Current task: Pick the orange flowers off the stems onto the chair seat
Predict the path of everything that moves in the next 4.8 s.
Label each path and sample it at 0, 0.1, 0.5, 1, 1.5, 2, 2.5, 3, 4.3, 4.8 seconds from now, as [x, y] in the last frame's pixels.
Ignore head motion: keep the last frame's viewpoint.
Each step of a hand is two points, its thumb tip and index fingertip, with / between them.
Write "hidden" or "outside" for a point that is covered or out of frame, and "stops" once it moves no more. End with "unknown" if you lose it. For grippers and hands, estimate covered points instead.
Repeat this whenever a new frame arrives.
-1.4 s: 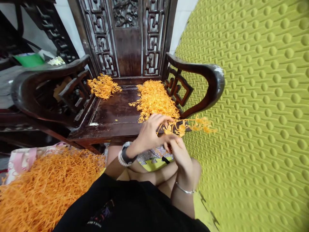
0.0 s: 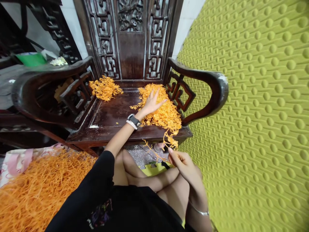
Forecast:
orange flower stem: [165, 146] [164, 145] [159, 150] [152, 147] [153, 165] [164, 147] [165, 163] [206, 176] hidden hidden
left hand: [165, 99]/[162, 90] [165, 96]/[166, 86] [162, 140]/[158, 139] [148, 113]/[138, 123] [163, 77]/[156, 90] [167, 97]/[167, 96] [165, 156]/[152, 151] [142, 118]/[128, 124] [61, 171]/[63, 175] unknown
right hand: [169, 149]/[176, 164] [168, 149]/[176, 163] [164, 154]/[178, 165] [156, 157]/[165, 174] [162, 162]/[160, 187] [169, 150]/[171, 169] [169, 162]/[186, 176] [211, 174]/[227, 202] [120, 116]/[118, 119] [112, 96]/[113, 94]

